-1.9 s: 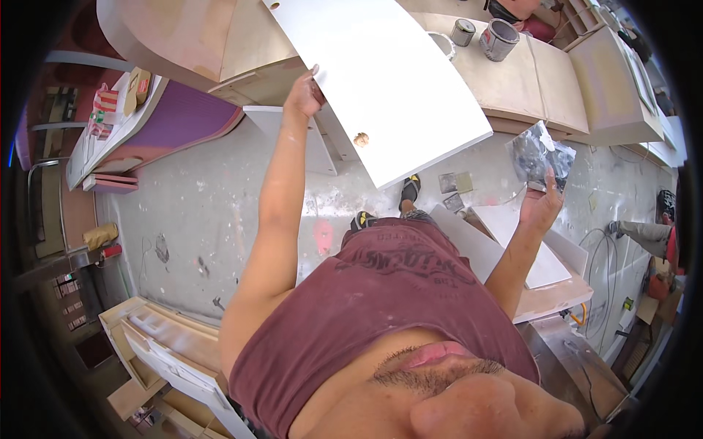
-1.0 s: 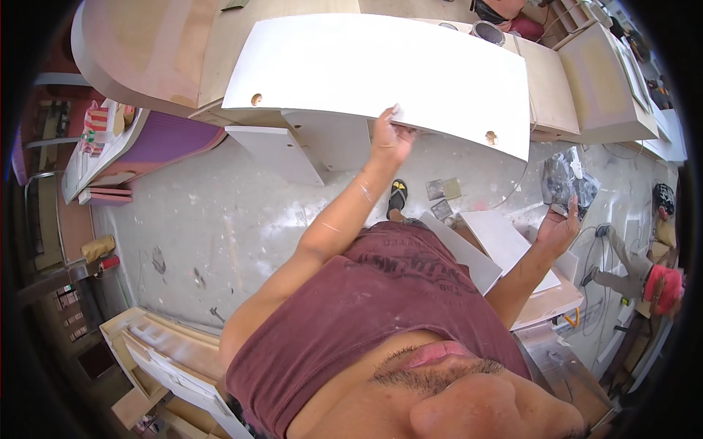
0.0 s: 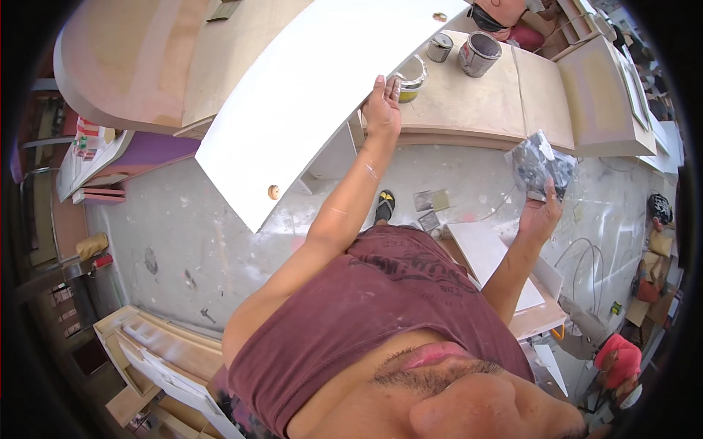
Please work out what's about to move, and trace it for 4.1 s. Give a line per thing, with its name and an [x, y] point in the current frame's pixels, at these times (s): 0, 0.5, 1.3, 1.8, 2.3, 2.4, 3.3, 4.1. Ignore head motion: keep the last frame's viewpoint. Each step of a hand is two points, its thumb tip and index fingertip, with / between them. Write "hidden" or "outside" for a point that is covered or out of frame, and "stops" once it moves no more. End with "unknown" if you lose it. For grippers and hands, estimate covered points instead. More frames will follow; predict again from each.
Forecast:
white cabinet door panel with hinge holes: [308, 82] [327, 75] [302, 141] stops
metal scraper blade with putty: [533, 162] [514, 170] [460, 152] [399, 184] [280, 233] [280, 233] [306, 220] [296, 225]
metal scraper blade: [552, 176] [536, 180] [489, 154] [460, 146] [374, 157] [376, 167] [373, 183] [368, 178]
left hand: [380, 77]/[377, 71] [391, 49]/[390, 46] [444, 168]/[448, 169] [382, 199]/[382, 191] [269, 245]/[272, 232] [269, 246]/[272, 233] [292, 225]/[301, 212] [283, 232]/[289, 218]
right hand: [550, 182]/[554, 170] [534, 188]/[545, 174] [487, 164]/[490, 148] [468, 150]/[465, 138] [378, 162]/[381, 149] [381, 170]/[383, 156] [375, 192]/[378, 178] [367, 186]/[375, 167]

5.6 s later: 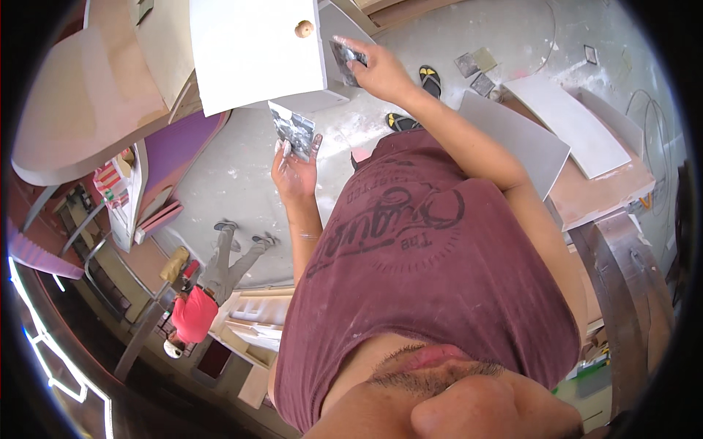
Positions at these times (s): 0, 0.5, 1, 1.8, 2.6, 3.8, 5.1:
metal scraper blade with putty: [293, 131] [293, 132] [299, 105] [304, 140] [294, 139] stops
metal scraper blade: [346, 61] [356, 48] [386, 66] [369, 70] [357, 75] [358, 84] [347, 49]
left hand: [284, 142]/[286, 127] [283, 142]/[289, 119] [287, 127]/[277, 117] [286, 159]/[287, 149] [276, 160]/[281, 150] stops
right hand: [350, 63]/[338, 39] [365, 42]/[364, 25] [399, 56]/[387, 43] [372, 62]/[370, 47] [355, 67]/[357, 49] [361, 77]/[362, 63] [351, 27]/[344, 28]

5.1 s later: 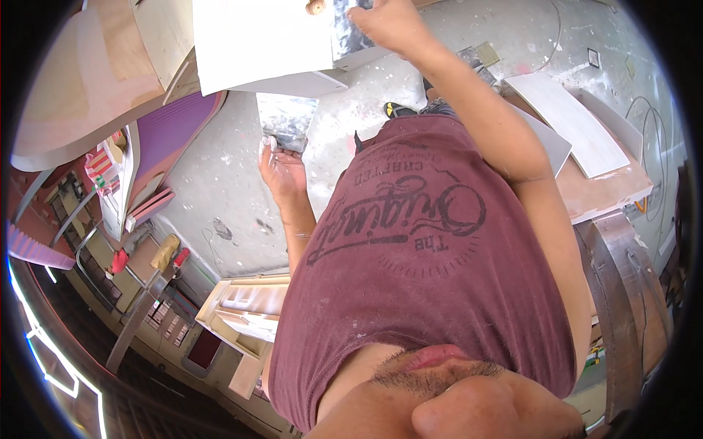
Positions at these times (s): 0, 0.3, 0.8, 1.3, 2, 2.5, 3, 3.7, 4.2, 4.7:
metal scraper blade with putty: [286, 121] [287, 121] [287, 120] [286, 120] [298, 108] [257, 110] [263, 113] [321, 61] [352, 86] [291, 103]
metal scraper blade: [350, 29] [351, 21] [357, 16] [358, 4] [345, 85] [346, 10] [318, 77] [378, 75] [379, 33] outside
left hand: [266, 140]/[273, 129] [267, 141]/[273, 130] [266, 140]/[273, 129] [265, 142]/[270, 130] [274, 123]/[272, 114] [236, 135]/[240, 115] [243, 141]/[249, 120] [291, 80]/[292, 71] [318, 97]/[320, 82] [266, 125]/[268, 114]
right hand: [356, 6]/[349, 8] [348, 2]/[344, 4] [362, 1]/[355, 0] [369, 2]/outside [368, 98]/[341, 78] [361, 11]/[354, 4] [324, 78]/[315, 64] [390, 67]/[382, 47] [391, 24]/[387, 13] outside

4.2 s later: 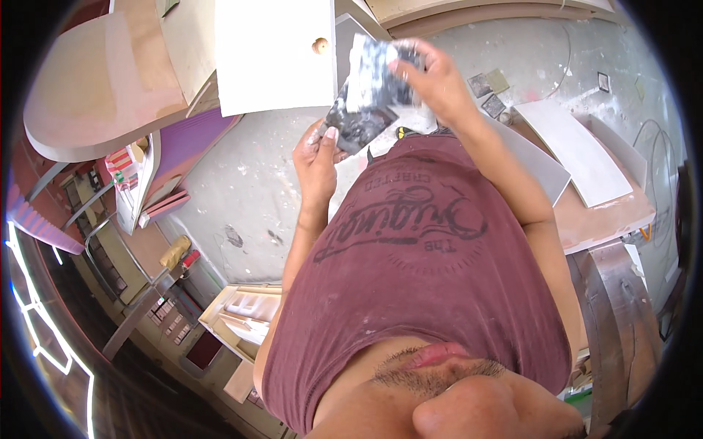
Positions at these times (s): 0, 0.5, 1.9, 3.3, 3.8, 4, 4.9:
metal scraper blade with putty: [358, 121] [304, 133] [305, 129] [315, 87] [278, 125] [279, 133] [284, 126]
metal scraper blade: [382, 74] [351, 12] hidden [353, 65] [355, 25] [355, 16] outside
left hand: [327, 130]/[330, 116] [281, 151]/[284, 142] [281, 149]/[283, 140] [288, 106]/[287, 99] [263, 147]/[264, 138] [266, 158]/[267, 150] [262, 146]/[268, 136]
right hand: [392, 66]/[391, 54] [363, 16]/[355, 5] outside [382, 71]/[359, 56] outside [343, 6]/[336, 6] outside

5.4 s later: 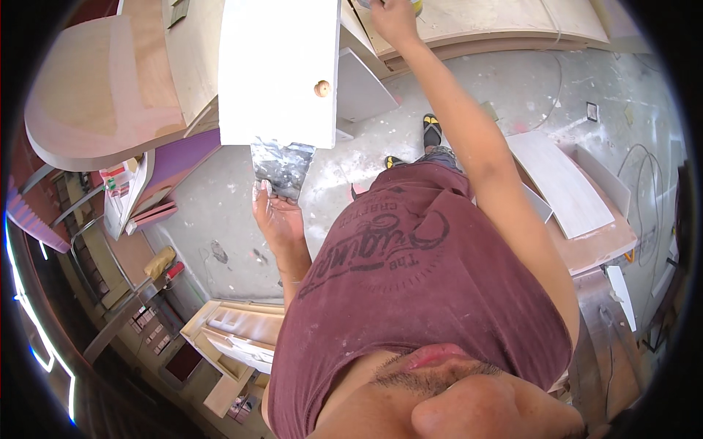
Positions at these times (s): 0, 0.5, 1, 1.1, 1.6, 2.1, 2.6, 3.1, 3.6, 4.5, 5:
metal scraper blade with putty: [281, 167] [279, 165] [280, 172] [282, 171] [314, 138] [277, 150] [275, 168] [277, 174] [288, 167] [306, 100] [302, 76]
metal scraper blade: [365, 25] [363, 41] [350, 25] [348, 42] [346, 97] outside [371, 46] [383, 4] outside [328, 59] [363, 68]
left hand: [262, 188]/[264, 175] [260, 184]/[263, 172] [263, 193]/[264, 182] [265, 190]/[266, 181] [289, 155]/[289, 148] [259, 170]/[262, 156] [261, 187]/[264, 180] [263, 198]/[265, 188] [274, 189]/[275, 182] [284, 121]/[284, 114] [277, 98]/[282, 84]
right hand: outside [378, 49]/[371, 36] [364, 28]/[352, 14] [364, 48]/[351, 33] [372, 103]/[349, 85] [388, 1]/outside [381, 53]/[373, 36] outside outside [338, 44]/[325, 30] [367, 49]/[372, 20]

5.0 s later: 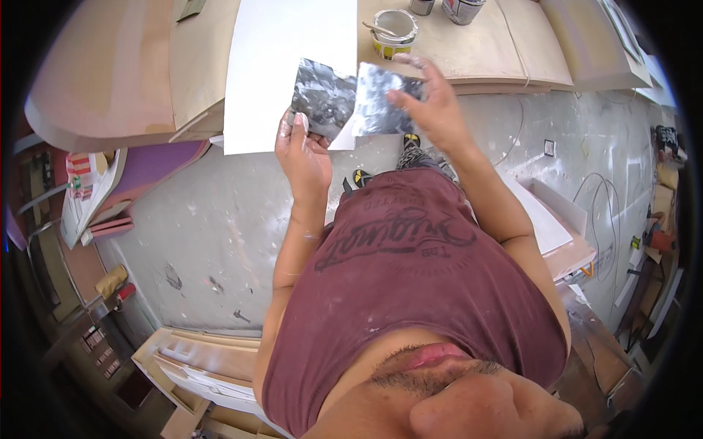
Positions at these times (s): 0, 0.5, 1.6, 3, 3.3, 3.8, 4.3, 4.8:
metal scraper blade with putty: [324, 99] [317, 112] [332, 112] [335, 109] [335, 106] [343, 88] [355, 16] [357, 15]
metal scraper blade: [386, 101] outside [352, 1] hidden outside outside outside [397, 2]
left hand: [297, 115]/[302, 102] [296, 123]/[298, 116] [316, 125]/[316, 117] [319, 122]/[319, 115] [319, 120]/[319, 114] [321, 98]/[324, 93] [337, 21]/[332, 22] [343, 24]/[339, 23]
right hand: [394, 85]/[400, 60] outside outside outside outside outside outside [408, 5]/outside

